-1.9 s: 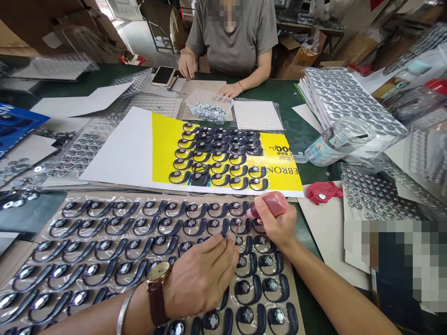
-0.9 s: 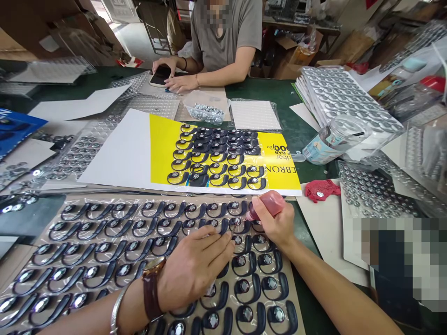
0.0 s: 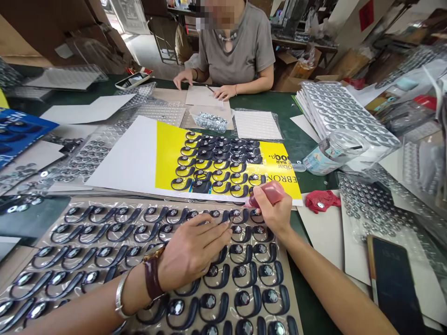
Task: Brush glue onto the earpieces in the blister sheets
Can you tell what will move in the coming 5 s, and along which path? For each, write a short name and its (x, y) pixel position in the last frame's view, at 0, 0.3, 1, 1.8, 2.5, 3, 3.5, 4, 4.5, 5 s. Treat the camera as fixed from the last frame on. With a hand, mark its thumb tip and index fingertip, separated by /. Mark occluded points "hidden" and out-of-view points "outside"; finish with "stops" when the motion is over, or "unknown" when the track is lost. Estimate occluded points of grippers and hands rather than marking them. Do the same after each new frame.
pink glue squeeze bottle: (268, 195) (264, 197) (260, 198) (263, 197) (266, 197) (265, 198) (273, 192) (355, 328) outside (335, 332)
thin metal applicator tool: hidden hidden (233, 224) hidden hidden hidden (224, 224) (251, 286) outside outside
left hand: (217, 242)/(235, 236) (226, 244)/(236, 235) (228, 251)/(238, 239) (227, 247)/(238, 237) (226, 241)/(237, 235) (219, 238)/(237, 234) (220, 231)/(230, 228) outside outside outside
right hand: (255, 190)/(255, 194) (251, 195)/(251, 197) (247, 195)/(247, 198) (249, 193)/(250, 200) (253, 193)/(253, 203) (251, 196)/(252, 205) (267, 187)/(264, 193) (329, 311)/(326, 304) (323, 331)/(321, 325) (312, 322)/(311, 320)

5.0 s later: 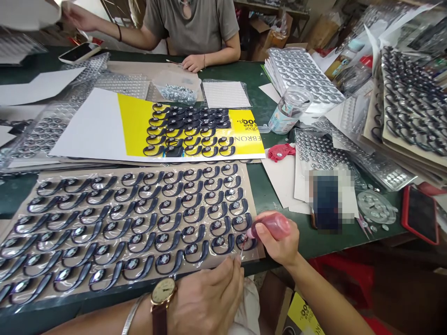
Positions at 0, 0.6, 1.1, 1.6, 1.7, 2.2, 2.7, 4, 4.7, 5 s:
pink glue squeeze bottle: (272, 225) (276, 223) (276, 222) (279, 223) (279, 223) (274, 225) (270, 198) (266, 201) stops
thin metal applicator tool: (242, 253) (241, 253) (241, 251) (241, 252) (241, 252) (220, 262) (233, 230) (237, 233) (237, 230) (237, 229)
left hand: (237, 306)/(249, 280) (233, 300)/(247, 275) (234, 300)/(247, 274) (233, 296)/(247, 272) (233, 294)/(247, 270) (228, 258)/(243, 258) (223, 255)/(237, 245) (231, 272)/(243, 249) (230, 266)/(242, 247) (229, 265)/(242, 247)
right hand: (258, 224)/(258, 224) (263, 220)/(263, 219) (262, 220)/(262, 220) (265, 220)/(264, 224) (264, 220)/(264, 224) (260, 223)/(260, 225) (256, 198)/(257, 196) (251, 201)/(252, 201) (250, 202)/(251, 201) (253, 199)/(253, 202)

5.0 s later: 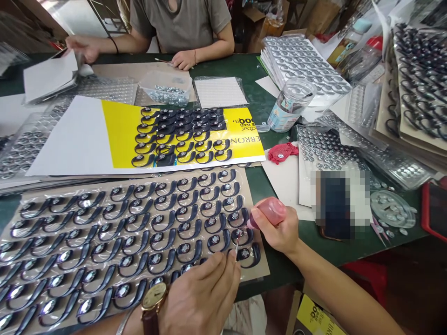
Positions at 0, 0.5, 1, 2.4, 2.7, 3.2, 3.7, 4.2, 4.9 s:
pink glue squeeze bottle: (268, 212) (269, 214) (267, 214) (269, 188) (262, 196) (256, 198) (258, 197) stops
thin metal applicator tool: (236, 249) (235, 251) (233, 245) (211, 240) (228, 222) (233, 230) (233, 229) (231, 225) (229, 223)
left hand: (227, 300)/(243, 271) (227, 297)/(243, 269) (217, 268)/(239, 259) (215, 238)/(231, 233) (214, 253)/(231, 238) (230, 269)/(238, 248) (229, 269)/(238, 248) (223, 260)/(237, 244) (221, 253)/(235, 239)
right hand: (253, 212)/(254, 215) (254, 215)/(255, 218) (253, 214)/(254, 220) (263, 195)/(259, 190) (249, 198)/(250, 193) (243, 200)/(244, 199) (245, 199)/(246, 197) (245, 196)/(246, 196) (247, 195)/(246, 197)

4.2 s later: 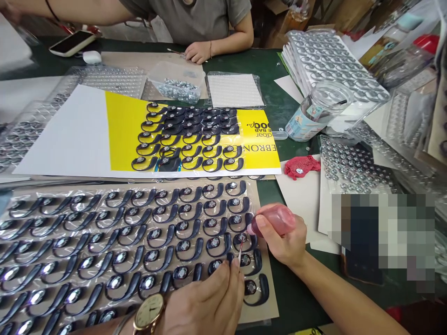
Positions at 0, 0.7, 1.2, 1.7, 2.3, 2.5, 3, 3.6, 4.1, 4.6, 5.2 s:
pink glue squeeze bottle: (274, 221) (277, 221) (275, 224) (272, 204) (263, 204) (264, 203) (269, 202) (269, 200) (269, 201) (266, 205) (267, 186)
thin metal applicator tool: (240, 254) (238, 255) (213, 269) (230, 231) (236, 236) (235, 235) (236, 234) (235, 233) (234, 232) (211, 244) (225, 213)
left hand: (228, 307)/(245, 280) (228, 306)/(243, 276) (219, 263)/(242, 261) (215, 266)/(234, 248) (232, 286)/(243, 257) (232, 287)/(242, 259) (232, 286)/(243, 260) (224, 281)/(242, 254) (223, 271)/(239, 251) (213, 241)/(233, 239) (215, 237)/(231, 225)
right hand: (259, 219)/(259, 219) (262, 219)/(260, 221) (259, 223)/(260, 223) (256, 201)/(257, 199) (247, 205)/(249, 203) (248, 203)/(250, 201) (253, 201)/(254, 200) (254, 197)/(254, 200) (254, 199)/(253, 203) (252, 203)/(253, 205) (253, 182)/(252, 184)

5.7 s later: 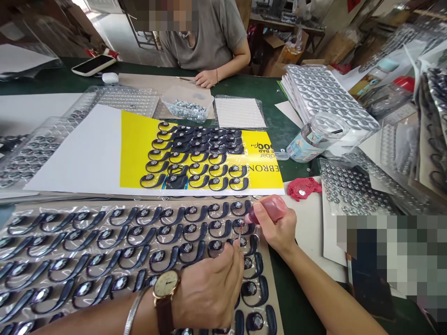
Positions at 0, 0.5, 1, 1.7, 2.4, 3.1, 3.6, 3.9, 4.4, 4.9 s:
pink glue squeeze bottle: (268, 209) (269, 209) (269, 207) (274, 206) (271, 208) (269, 191) (263, 191) (263, 191) (267, 190) (268, 189)
thin metal applicator tool: (239, 237) (240, 236) (239, 236) (239, 233) (218, 249) (229, 228) (236, 217) (236, 216) (236, 216) hidden
left hand: (238, 284)/(247, 257) (235, 284)/(247, 258) (233, 280)/(247, 257) (234, 270)/(245, 252) (220, 243)/(239, 243) (221, 233)/(238, 224) (231, 250)/(243, 232) (232, 249)/(242, 232) (231, 247)/(242, 232) (229, 241)/(241, 229)
right hand: (256, 207)/(255, 209) (257, 206)/(256, 208) (257, 203)/(255, 206) (262, 202)/(264, 213) (259, 204)/(260, 213) (256, 187)/(255, 191) (251, 189)/(250, 193) (251, 188)/(251, 194) (254, 186)/(254, 192) (256, 184)/(259, 197)

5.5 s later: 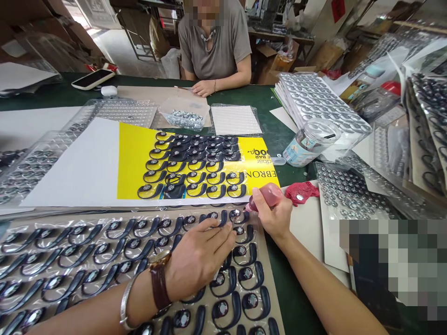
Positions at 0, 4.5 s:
right hand: (254, 193)/(255, 204) outside

